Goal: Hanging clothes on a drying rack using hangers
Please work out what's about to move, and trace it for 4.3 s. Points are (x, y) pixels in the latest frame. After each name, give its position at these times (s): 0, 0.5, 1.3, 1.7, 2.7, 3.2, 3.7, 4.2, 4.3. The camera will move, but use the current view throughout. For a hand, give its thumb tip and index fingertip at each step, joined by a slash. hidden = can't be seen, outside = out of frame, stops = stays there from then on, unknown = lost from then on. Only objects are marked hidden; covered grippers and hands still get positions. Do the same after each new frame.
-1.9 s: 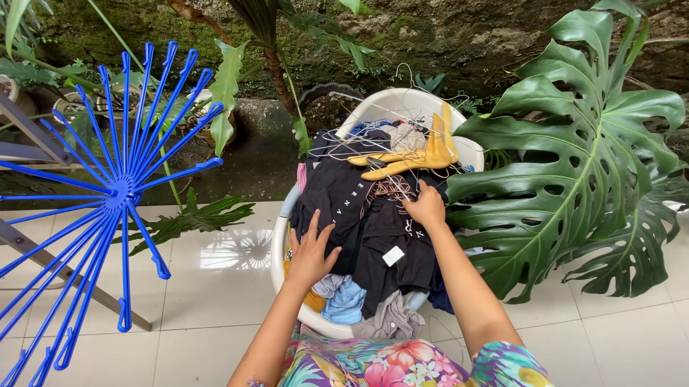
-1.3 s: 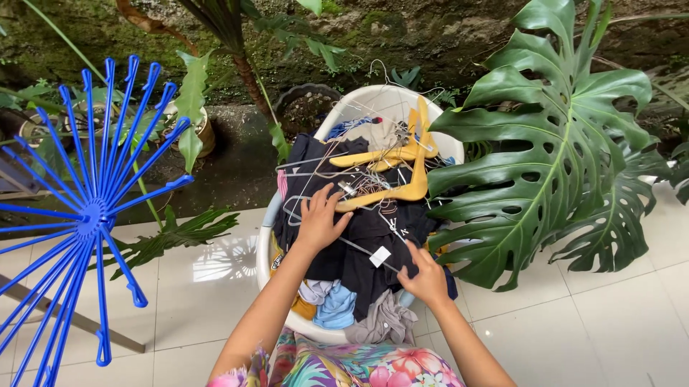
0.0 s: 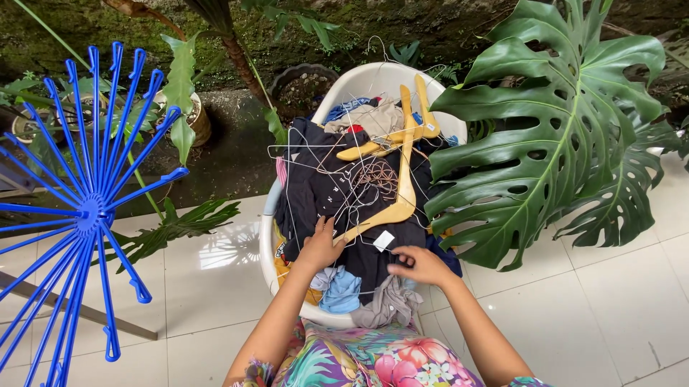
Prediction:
bunch of wire hangers: (361, 236) (350, 228) (366, 242) (322, 258) (257, 275) (247, 280) (245, 285) (253, 278) (253, 277)
left hand: (345, 239)/(332, 219) (344, 198)/(336, 195) (373, 242)/(390, 245) (331, 247)/(333, 239) (260, 261)/(272, 255) (245, 269)/(257, 270) (250, 275)/(261, 270) (266, 266)/(276, 262) (267, 265)/(278, 261)
right hand: (389, 270)/(394, 254) (396, 235)/(398, 250) (415, 242)/(438, 271) (398, 190)/(394, 183) (374, 215)/(368, 212) (379, 202)/(375, 198) (371, 224)/(365, 213) (371, 226)/(376, 219) (371, 225)/(378, 217)

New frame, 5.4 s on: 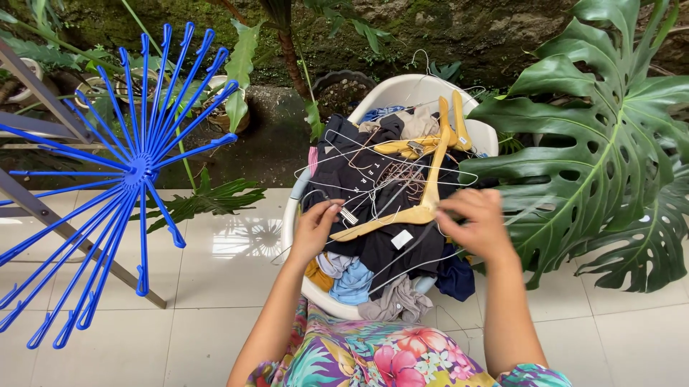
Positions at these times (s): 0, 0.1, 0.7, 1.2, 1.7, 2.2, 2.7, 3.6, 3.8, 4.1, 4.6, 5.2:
wooden hanger with clips: (426, 209) (426, 209) (426, 209) (426, 209) (426, 209) (426, 209) (426, 209) (426, 209) (426, 209) (424, 205) (425, 200) (347, 221)
bunch of wire hangers: (318, 226) (331, 221) (337, 218) (265, 221) (271, 222) (251, 221) (255, 218) (292, 220) (283, 228) (266, 224) (292, 226) (323, 229)
left hand: (336, 206)/(342, 203) (350, 203)/(357, 200) (348, 213)/(346, 192) (273, 209)/(287, 220) (263, 211)/(279, 221) (227, 207)/(249, 209) (239, 199)/(258, 199) (281, 212)/(304, 221) (272, 218)/(285, 229) (273, 217)/(287, 226) (303, 216)/(309, 216) (343, 215)/(343, 189)
right hand: (435, 214)/(436, 211) (400, 216)/(401, 213) (357, 219)/(352, 212) (380, 214)/(382, 207) (427, 183)/(422, 183) (468, 127)/(462, 139) (427, 97)/(428, 134) (308, 183)/(302, 181) (368, 166)/(370, 159) (408, 201)/(434, 199) (413, 201)/(430, 172) (347, 219)/(346, 201)

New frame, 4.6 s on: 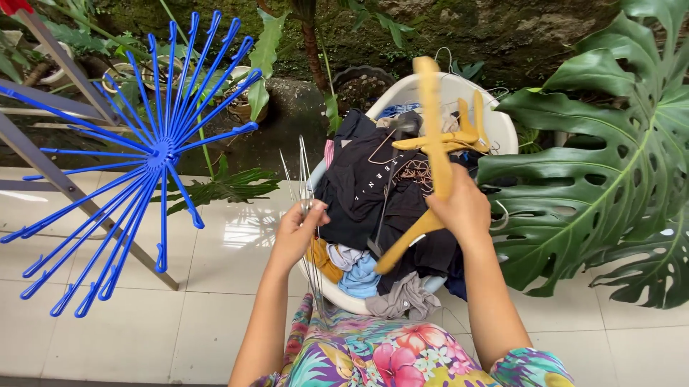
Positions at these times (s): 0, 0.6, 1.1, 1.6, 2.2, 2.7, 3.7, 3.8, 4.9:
wooden hanger with clips: (444, 199) (361, 215) (361, 212) (356, 227) (297, 216) (316, 223) (312, 227) (312, 230) (316, 217)
wooden hanger: (463, 137) (463, 137) (463, 137) (463, 137) (461, 134) (461, 131) (397, 183) (394, 182) (384, 180)
wooden hanger with white sticker: (481, 143) (481, 143) (481, 143) (481, 143) (477, 141) (477, 138) (399, 157) (398, 158) (390, 156)
bunch of wire hangers: (308, 215) (337, 220) (341, 225) (329, 210) (281, 232) (292, 231) (291, 233) (291, 235) (305, 223)
left hand: (320, 206)/(326, 206) (359, 208)/(361, 183) (357, 213)/(362, 202) (341, 200)/(359, 208) (283, 218)/(300, 234) (290, 223)/(307, 238) (294, 215)/(308, 231) (295, 218)/(309, 234) (322, 213)/(339, 226)
right hand: (432, 199)/(450, 171) (362, 213)/(361, 195) (368, 245)/(393, 207) (354, 251)/(352, 228) (438, 143)/(438, 153) (421, 140)/(446, 154) (415, 234)/(414, 214) (413, 235)/(412, 217) (337, 225)/(331, 224)

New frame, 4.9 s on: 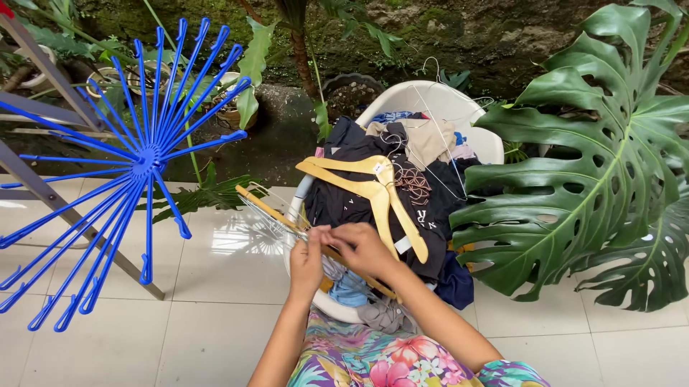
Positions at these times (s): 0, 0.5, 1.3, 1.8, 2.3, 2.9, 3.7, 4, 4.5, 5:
wooden hanger with clips: (307, 236) (292, 247) (288, 246) (278, 249) (283, 239) (279, 246) (297, 222) (288, 229) (284, 199) (308, 193)
wooden hanger: (376, 193) (372, 191) (353, 217) (286, 244) (290, 235) (285, 236) (301, 209) (293, 213) (297, 174) (319, 164)
wooden hanger with white sticker: (380, 169) (380, 169) (380, 169) (381, 166) (329, 212) (304, 244) (319, 217) (305, 215) (310, 190) (328, 178)
bunch of wire hangers: (296, 239) (279, 247) (269, 247) (267, 248) (275, 240) (272, 245) (287, 219) (274, 225) (277, 201) (299, 191)
white wire hanger: (444, 134) (444, 134) (444, 134) (444, 134) (444, 134) (442, 144) (334, 199) (321, 202) (338, 167) (360, 151)
gray wire hanger: hidden hidden hidden hidden hidden hidden hidden (423, 111) (426, 111) (426, 60)
left hand: (313, 229)/(331, 241) (300, 233)/(317, 246) (285, 231)/(305, 218) (283, 233)/(300, 239) (301, 226)/(310, 212) (281, 228)/(301, 234) (317, 212)/(325, 208) (288, 213)/(306, 227) (292, 201)/(308, 213) (315, 185)/(329, 196)
right hand: (328, 240)/(323, 239) (368, 223)/(387, 196) (354, 231)/(351, 209) (380, 206)/(397, 185) (383, 251)/(376, 233) (426, 185)/(436, 168) (387, 260)/(374, 247) (365, 257)/(358, 248) (414, 127)/(414, 134) (423, 130)/(428, 125)

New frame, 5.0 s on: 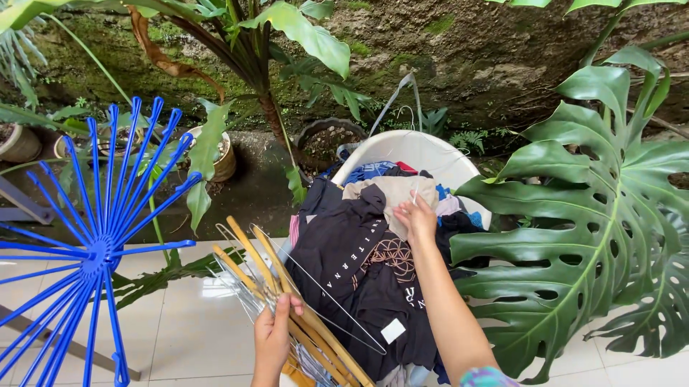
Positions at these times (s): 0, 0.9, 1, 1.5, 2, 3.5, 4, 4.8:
wooden hanger with clips: (274, 306) (255, 315) (252, 318) (246, 315) (244, 315) hidden hidden (270, 284)
wooden hanger: (280, 290) (264, 305) (265, 306) (258, 305) (258, 302) hidden hidden (281, 277)
wooden hanger with white sticker: (294, 296) (272, 320) (269, 323) (261, 329) (259, 326) hidden hidden (288, 280)
bunch of wire hangers: (264, 306) (249, 326) (249, 327) (241, 331) (240, 328) hidden hidden (265, 291)
white wire hanger: (321, 296) (274, 339) (269, 346) hidden hidden hidden hidden hidden
gray wire hanger: (401, 140) (299, 328) (299, 331) (244, 371) (253, 379) hidden hidden (320, 300)
thin white wire hanger: hidden (428, 148) (428, 148) (428, 148) (428, 148) (428, 148) (423, 143) (416, 274)
left hand: (282, 297)/(300, 305) (279, 305)/(292, 320) (283, 315)/(292, 330) (268, 310)/(278, 323) (252, 305)/(278, 310) unknown
right hand: (406, 201)/(412, 192) (353, 303)/(361, 267) (311, 311)/(304, 271) (312, 354)/(301, 330) (320, 341)/(318, 345) (377, 167)/(380, 163) (374, 177)/(383, 165) (473, 357)/(461, 345)

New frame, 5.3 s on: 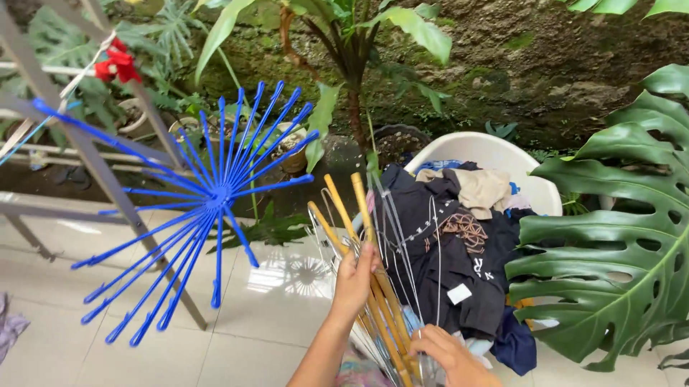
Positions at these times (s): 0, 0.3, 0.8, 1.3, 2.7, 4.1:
wooden hanger with clips: (348, 258) (330, 285) (266, 380) outside outside (10, 183)
wooden hanger: (358, 247) (341, 272) (271, 354) outside outside (21, 172)
wooden hanger with white sticker: (372, 247) (356, 272) (287, 347) outside outside (30, 176)
bunch of wire hangers: (344, 263) (327, 297) (266, 380) outside outside (28, 186)
gray wire hanger: (393, 253) (370, 262) (299, 327) outside hidden hidden
thin white wire hanger: (431, 279) (377, 314) outside outside outside hidden
left hand: (368, 244)/(375, 262) (350, 281)/(356, 296) (289, 362)/(304, 357) outside outside (22, 142)/(3, 148)
right hand: outside/(411, 358) (406, 349)/(391, 343) (302, 353)/(301, 345) (173, 356)/(170, 355) (77, 276)/(69, 266) (63, 213)/(62, 210)

